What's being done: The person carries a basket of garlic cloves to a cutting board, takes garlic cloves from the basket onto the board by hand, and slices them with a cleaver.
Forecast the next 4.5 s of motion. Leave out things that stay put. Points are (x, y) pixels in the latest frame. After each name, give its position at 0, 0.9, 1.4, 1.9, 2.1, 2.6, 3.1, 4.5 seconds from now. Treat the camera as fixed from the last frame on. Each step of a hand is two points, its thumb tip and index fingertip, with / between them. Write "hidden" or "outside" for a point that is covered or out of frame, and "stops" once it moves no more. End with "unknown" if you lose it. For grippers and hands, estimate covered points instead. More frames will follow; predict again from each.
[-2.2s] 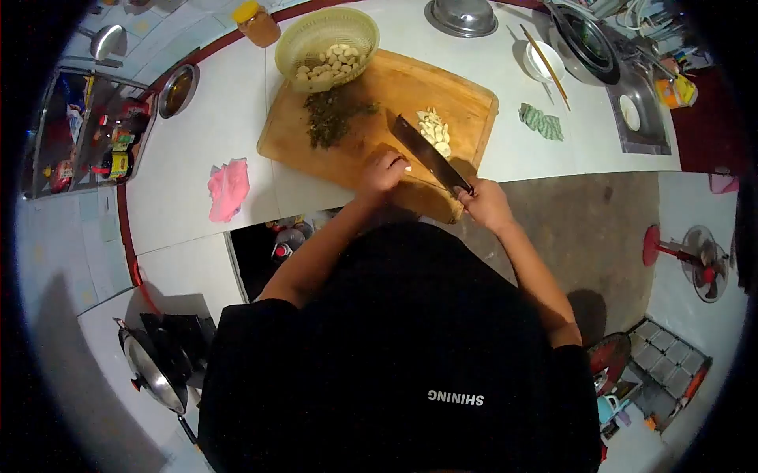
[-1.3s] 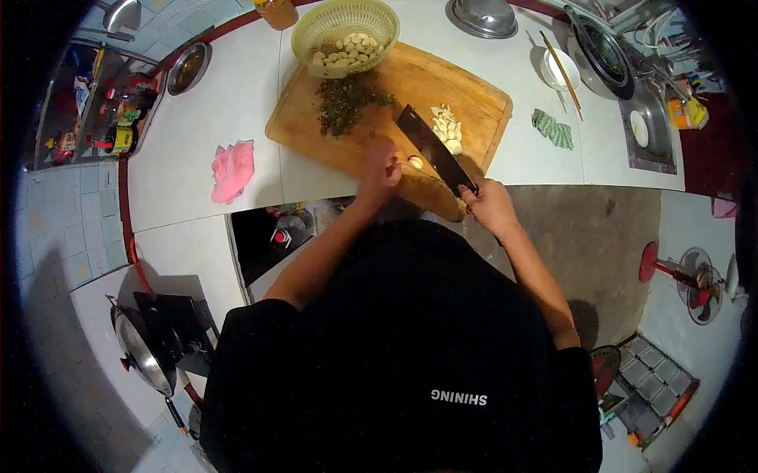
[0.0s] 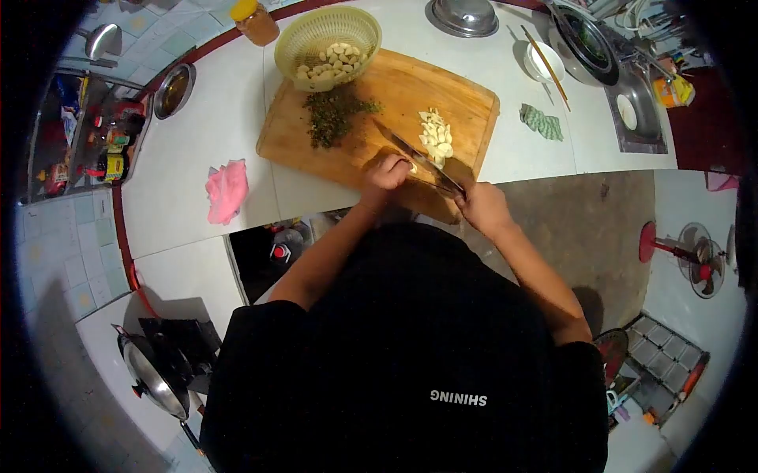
cleaver: (424, 162) (413, 160) (415, 159) (411, 158) (416, 156) (411, 155) (417, 148) (429, 152)
left hand: (403, 169)/(407, 165) (406, 167)/(406, 164) (404, 171)/(404, 168) (404, 165)/(404, 164) (403, 168)/(403, 165) (401, 172)/(403, 169) (395, 153)/(396, 146) (409, 166)/(410, 157)
right hand: (455, 196)/(462, 190) (445, 195)/(450, 186) (445, 194)/(452, 188) (440, 192)/(445, 184) (446, 192)/(448, 182) (440, 189)/(446, 185) (439, 179)/(445, 172) (455, 191)/(459, 182)

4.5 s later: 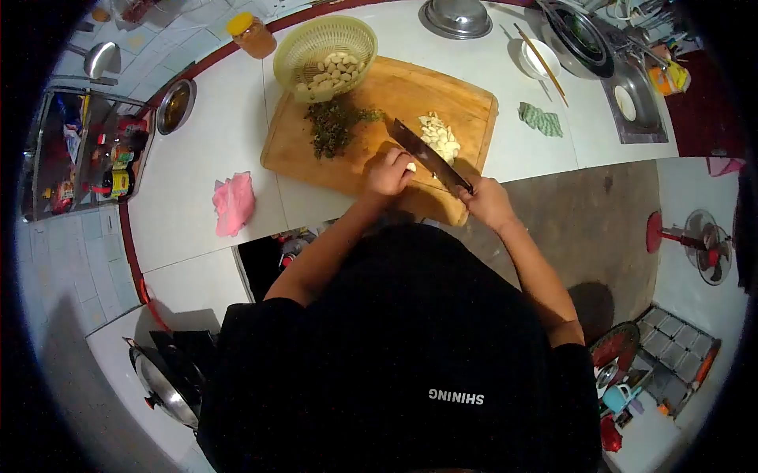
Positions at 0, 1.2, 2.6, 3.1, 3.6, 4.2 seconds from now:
left hand: (411, 170)/(412, 162) (404, 168)/(406, 161) (324, 63)/(323, 57) (332, 59)/(325, 56) (407, 172)/(412, 162) (402, 172)/(408, 166)

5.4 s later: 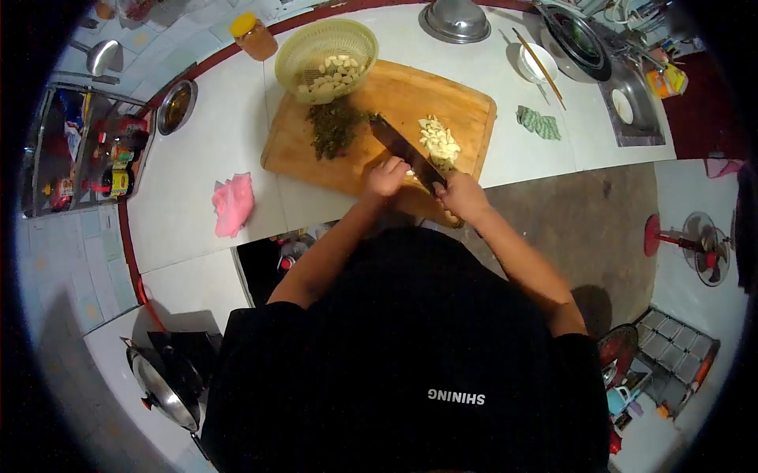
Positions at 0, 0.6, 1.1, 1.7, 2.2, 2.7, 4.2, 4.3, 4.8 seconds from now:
cleaver: (409, 154) (421, 161) (414, 153) (412, 153) (421, 151) (418, 156) (441, 150) (440, 150) (447, 148)
left hand: (400, 174)/(407, 167) (404, 170)/(410, 165) (406, 169)/(408, 165) (406, 169)/(406, 165) (407, 169)/(406, 166) (339, 72)/(339, 68) (297, 75)/(298, 71) (302, 76)/(304, 71) (339, 56)/(336, 54)
right hand: (435, 185)/(443, 185) (448, 191)/(456, 190) (442, 187)/(448, 184) (438, 189)/(445, 186) (444, 189)/(448, 187) (447, 186)/(451, 193) (459, 186)/(461, 197) stops

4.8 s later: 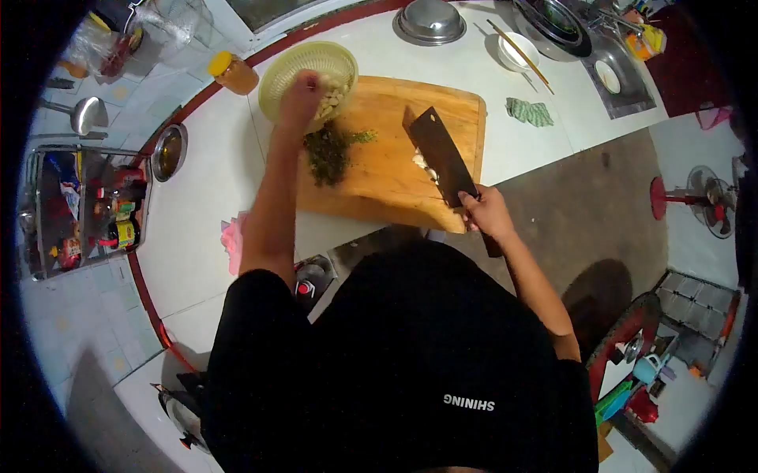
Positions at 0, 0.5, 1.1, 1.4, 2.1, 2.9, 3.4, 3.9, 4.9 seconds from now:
cleaver: (443, 156) (444, 148) (427, 154) (431, 164) (423, 175) (413, 173) (404, 174) (420, 169) (413, 173)
peeled garlic clove: hidden (402, 163) (415, 176) (404, 185) (410, 188) stops
left hand: (321, 80)/(318, 79) (405, 172)/(398, 161) (414, 181)/(414, 169) (401, 189)/(402, 179) (403, 189)/(407, 182) (400, 192)/(404, 184) (399, 190)/(404, 183) (406, 190)/(407, 184) (405, 190)/(405, 187)
right hand: (462, 193)/(464, 203) (462, 186)/(464, 196) (453, 190)/(456, 193) (458, 194)/(461, 202) (460, 202)/(463, 195) (448, 201)/(453, 197) (439, 200)/(446, 198) (453, 198)/(460, 198) (446, 201)/(450, 196)

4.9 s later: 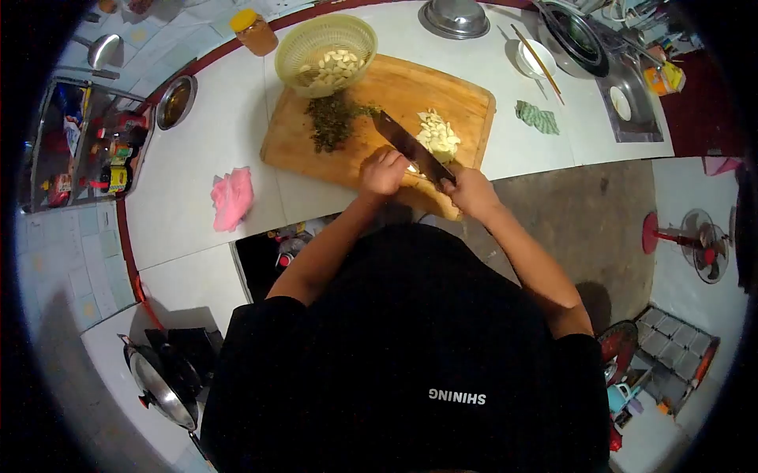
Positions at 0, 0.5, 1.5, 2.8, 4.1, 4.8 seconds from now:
cleaver: (415, 150) (407, 151) (428, 143) (433, 136) (421, 150) (414, 146)
peeled garlic clove: hidden hidden hidden (412, 139) (409, 161) (411, 166)
left hand: (404, 168)/(404, 165) (406, 167)/(404, 165) (312, 59)/(313, 55) (408, 138)/(410, 134) (399, 165)/(402, 159) (400, 166)/(404, 159)
right hand: (443, 183)/(448, 179) (436, 181)/(444, 181) (449, 174)/(454, 184) (457, 173)/(457, 175) (448, 178)/(451, 174) (438, 174)/(442, 172)

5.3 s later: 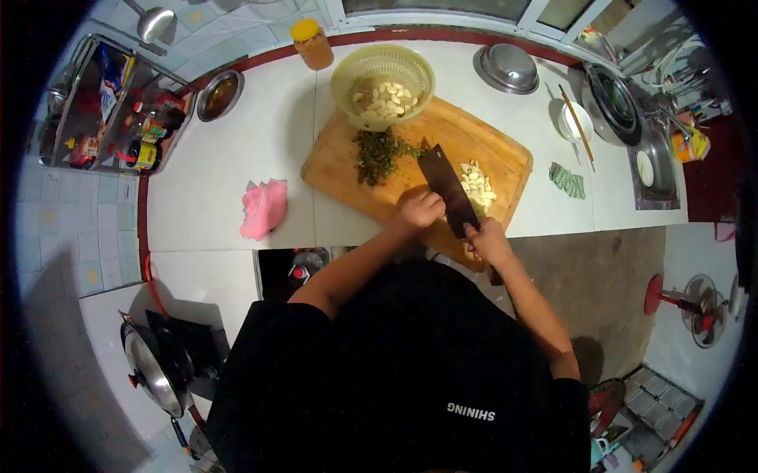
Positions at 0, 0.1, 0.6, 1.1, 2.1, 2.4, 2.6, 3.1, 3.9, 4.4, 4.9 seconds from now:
cleaver: (448, 190) (450, 186) (459, 194) (475, 198) (466, 207) (464, 203) (461, 204) (461, 200) (458, 198) stops
left hand: (437, 212)/(441, 208) (435, 210)/(438, 209) (388, 97)/(390, 85) (393, 85)/(395, 79) (447, 213)/(453, 208) stops
right hand: (467, 225)/(471, 227) (465, 222)/(467, 224) (477, 233)/(481, 237) (489, 235)/(491, 243) (489, 242)/(493, 234) (487, 238)/(491, 233) (482, 238)/(487, 233) (481, 234)/(487, 231) (476, 234)/(483, 233) (474, 235)/(480, 235) (479, 231)/(480, 228)

